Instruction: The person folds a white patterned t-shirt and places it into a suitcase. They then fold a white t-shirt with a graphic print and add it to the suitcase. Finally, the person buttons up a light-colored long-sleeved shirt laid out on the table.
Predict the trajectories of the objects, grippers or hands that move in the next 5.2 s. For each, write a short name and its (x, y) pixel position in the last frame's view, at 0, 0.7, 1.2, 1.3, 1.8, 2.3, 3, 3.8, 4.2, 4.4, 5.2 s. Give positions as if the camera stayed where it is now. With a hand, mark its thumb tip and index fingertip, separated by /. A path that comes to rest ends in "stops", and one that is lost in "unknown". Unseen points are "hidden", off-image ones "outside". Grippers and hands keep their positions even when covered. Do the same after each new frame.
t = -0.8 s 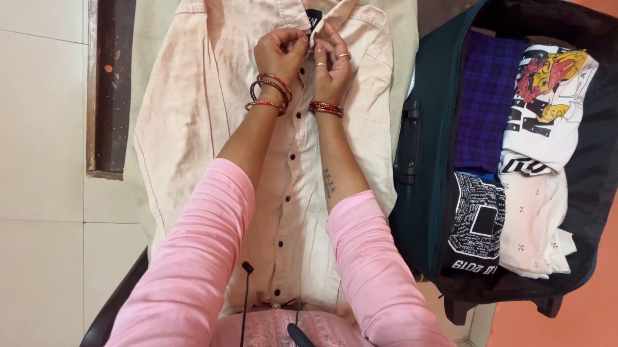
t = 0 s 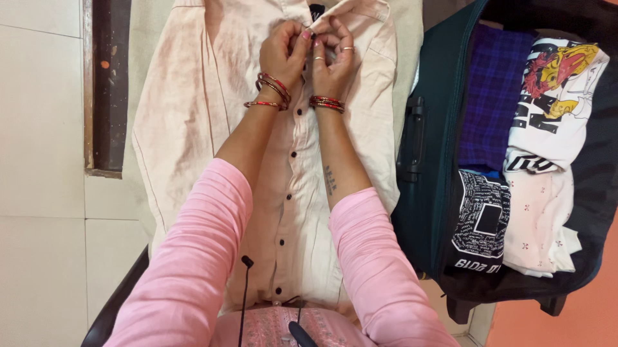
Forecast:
pale peach button-up shirt: (287, 151) (282, 160) (280, 166) (277, 167) (284, 194) (287, 196) (285, 219) (291, 165) (290, 167) (289, 170) (283, 175)
left hand: (306, 32)/(303, 34) (305, 154)/(292, 105) (295, 164)/(287, 123) (298, 172)/(283, 129) (299, 204)/(281, 174) (322, 270)/(296, 265) (235, 264)/(228, 219) (129, 199)/(130, 186) (162, 216)/(157, 208) (152, 243)/(131, 199) (107, 239)/(117, 203)
right hand: (316, 40)/(335, 17) (317, 49)/(331, 14) (286, 151)/(305, 115) (289, 193)/(302, 157) (306, 306)/(334, 260) (347, 287)/(353, 277) (338, 281)/(378, 250) (335, 197)/(352, 168) (362, 180)/(384, 163) (370, 185)/(373, 165) (328, 195)/(341, 168)

